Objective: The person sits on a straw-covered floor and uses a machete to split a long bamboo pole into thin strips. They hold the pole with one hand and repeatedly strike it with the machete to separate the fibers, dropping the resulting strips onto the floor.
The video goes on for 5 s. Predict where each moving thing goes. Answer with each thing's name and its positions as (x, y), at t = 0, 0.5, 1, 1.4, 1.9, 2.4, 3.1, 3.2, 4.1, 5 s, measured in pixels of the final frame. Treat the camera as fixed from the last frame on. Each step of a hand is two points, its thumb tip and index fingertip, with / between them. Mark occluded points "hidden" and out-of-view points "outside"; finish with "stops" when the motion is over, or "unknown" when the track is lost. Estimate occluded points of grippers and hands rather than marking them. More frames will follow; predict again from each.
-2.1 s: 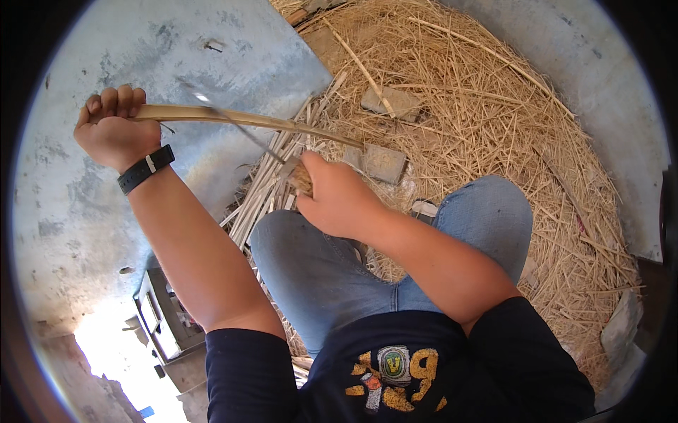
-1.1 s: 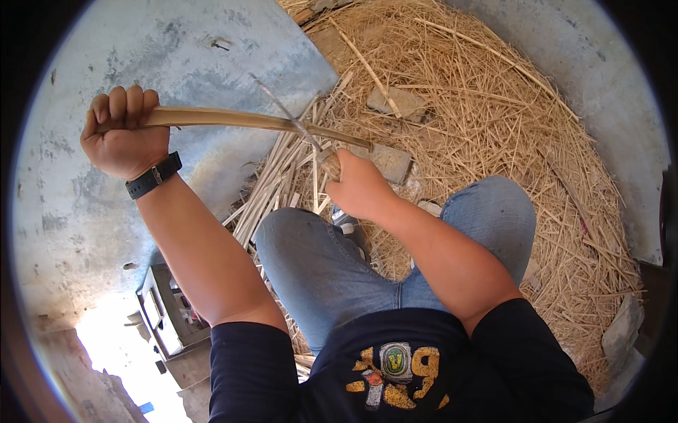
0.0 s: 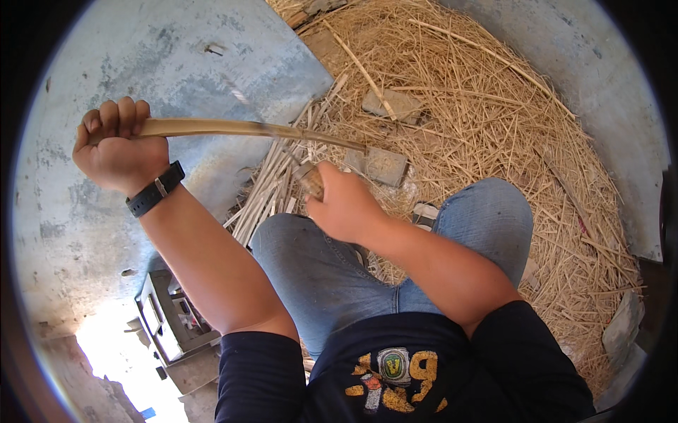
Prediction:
long bamboo strip: (246, 128) (246, 133) (248, 129) (244, 131) (243, 128) (252, 128) (269, 121) (256, 127) (245, 124) (234, 133)
machete with wooden handle: (276, 139) (262, 144) (288, 140) (296, 132) (297, 130) (298, 133) (297, 128) (289, 136) (309, 134) (299, 141)
left hand: (89, 126)/(96, 129) (95, 137)/(98, 137) (95, 128)/(99, 128) (93, 128)/(98, 131) (92, 121)/(99, 128) (93, 121)/(100, 129) (99, 83)/(102, 92) (92, 84)/(94, 91) (96, 79)/(100, 78) (90, 107)/(95, 112)
right hand: (312, 200)/(322, 185) (312, 204)/(318, 185) (323, 194)/(329, 177) (324, 184)/(329, 169) (330, 182)/(334, 168) (329, 188)/(336, 176) (325, 177)/(341, 165) (326, 187)/(338, 173) (344, 179)/(356, 165) (327, 187)/(335, 179)

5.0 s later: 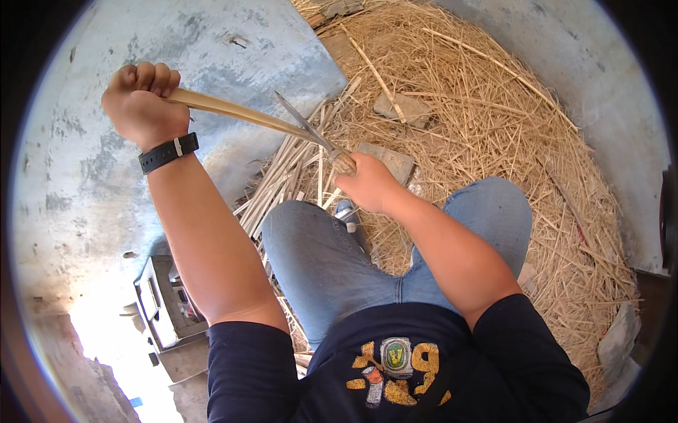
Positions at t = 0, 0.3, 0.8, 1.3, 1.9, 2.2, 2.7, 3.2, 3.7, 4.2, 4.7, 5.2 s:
machete with wooden handle: (316, 134) (297, 98) (306, 128) (313, 142) (311, 133) (335, 156) (316, 136) (322, 130) (313, 140) (325, 144) (320, 149) (281, 139)
left hand: (127, 77)/(133, 81) (122, 81)/(130, 85) (119, 97)/(126, 99) stops
right hand: (339, 179)/(347, 172) (330, 174)/(339, 163) (330, 176)/(343, 166) (330, 188)/(336, 183) (334, 185)/(337, 176) (347, 196)/(354, 186) (339, 189)/(345, 177) (343, 182)/(346, 166) (338, 189)/(341, 172) (342, 191)/(347, 183) (335, 192)/(342, 184) (324, 192)/(329, 180)

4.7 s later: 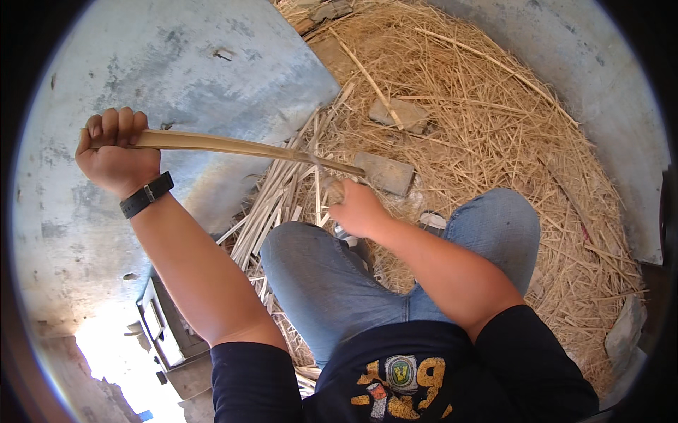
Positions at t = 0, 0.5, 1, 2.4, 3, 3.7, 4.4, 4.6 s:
long bamboo strip: (248, 148) (250, 142) (253, 140) (248, 153) (251, 154) (250, 152) (240, 170) (240, 172)
machete with wooden handle: (316, 164) (274, 156) (289, 145) (306, 161) (338, 164) (253, 155) (317, 181) (340, 177)
left hand: (92, 126)/(101, 132) (95, 108)/(102, 115) (90, 112)/(95, 129) (78, 146)/(89, 164) (82, 146)/(90, 163) (89, 143)/(95, 152) (93, 181)/(100, 189) (94, 183)/(100, 192)
right hand: (334, 210)/(342, 199) (323, 212)/(327, 197) (330, 205)/(334, 191) (330, 208)/(332, 195) (345, 206)/(349, 196) (295, 211)/(298, 197) (333, 213)/(336, 200) (348, 210)/(350, 194)

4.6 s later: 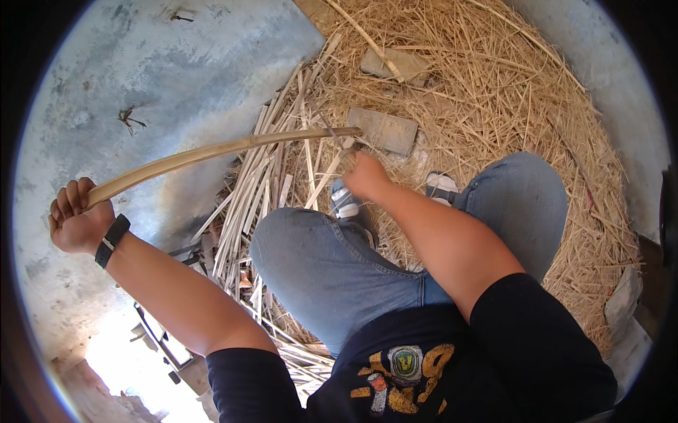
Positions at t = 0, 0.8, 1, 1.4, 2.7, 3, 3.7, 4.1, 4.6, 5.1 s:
long bamboo strip: (217, 149) (223, 152) (223, 156) (222, 152) (224, 169) (196, 193) (154, 241) (153, 215) (167, 226) (168, 232)
machete with wooden handle: (336, 140) (278, 148) (347, 139) (334, 151) (330, 139) (270, 137) (268, 37) outside outside (266, 104)
left hand: (54, 210)/(62, 218) (57, 215)/(64, 224) (59, 222)/(67, 231) (57, 219)/(64, 226) (65, 255)/(78, 252) (82, 333)/(100, 329) outside outside unknown
right hand: (349, 177)/(349, 158) (333, 183)/(335, 169) (360, 180)/(368, 171) (346, 185)/(350, 170) (353, 187)/(360, 173) (324, 180)/(330, 162) (379, 97)/(380, 74) (409, 59)/(412, 45) (430, 43)/(428, 29) (402, 125)/(392, 98)

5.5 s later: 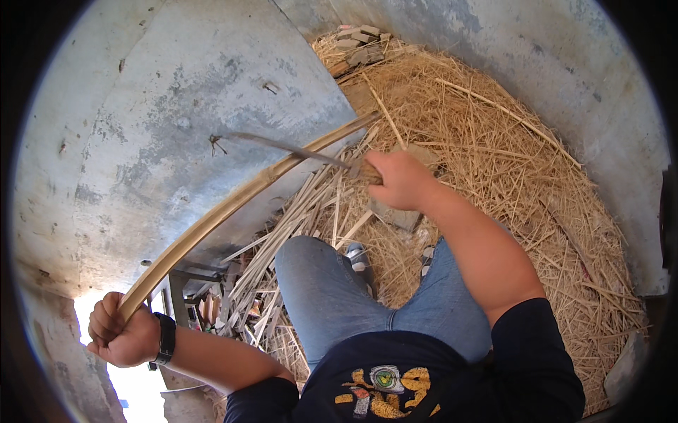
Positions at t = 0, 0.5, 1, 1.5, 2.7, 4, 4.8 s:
long bamboo strip: (239, 198) (238, 188) (239, 202) (249, 211) (293, 180) (282, 174) (289, 172)
machete with wooden handle: (311, 155) (310, 140) (312, 152) (328, 162) (340, 146) (327, 176) (356, 189)
left hand: (86, 338)/(108, 342) (88, 331)/(109, 334) (85, 333)/(107, 339) (89, 330)/(110, 316) (173, 119)/(199, 147) (169, 116)/(183, 136) (168, 117)/(186, 126)
right hand: (376, 186)/(375, 171) (368, 184)/(368, 166) (380, 182)/(379, 164) (385, 182)/(385, 168) (369, 179)/(377, 165) (348, 229)/(355, 214) (361, 230)/(370, 221)

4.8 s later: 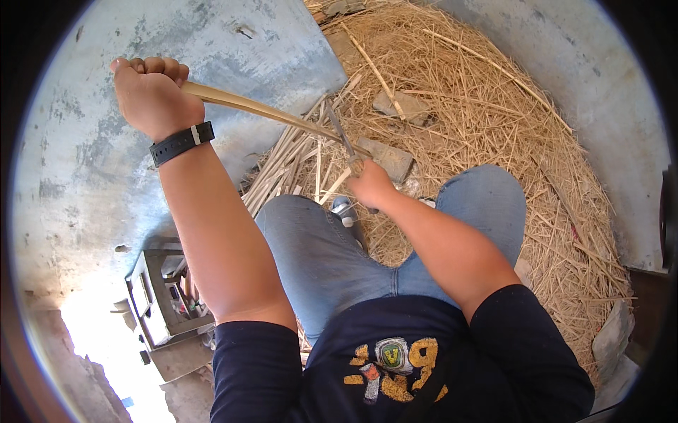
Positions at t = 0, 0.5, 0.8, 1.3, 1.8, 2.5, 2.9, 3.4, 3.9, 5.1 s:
machete with wooden handle: (343, 137) (325, 134) (321, 146) (295, 133) (304, 133) (313, 134) (316, 139) (331, 136) (336, 140) (340, 151)
left hand: (121, 64)/(142, 70) (106, 89)/(139, 79) (102, 93)/(137, 85) (100, 91)/(137, 86) (101, 98)/(137, 85) (99, 99)/(134, 91) (99, 103)/(133, 90) (102, 85)/(142, 72) (105, 83)/(141, 72) (100, 101)/(131, 93)
right hand: (351, 182)/(359, 171) (339, 182)/(347, 171) (335, 190)/(342, 176) (328, 188)/(336, 174) (331, 190)/(338, 175) (334, 186)/(343, 173) (331, 190)/(341, 180) (343, 182)/(352, 173) (347, 182)/(357, 170) (344, 189)/(356, 178)

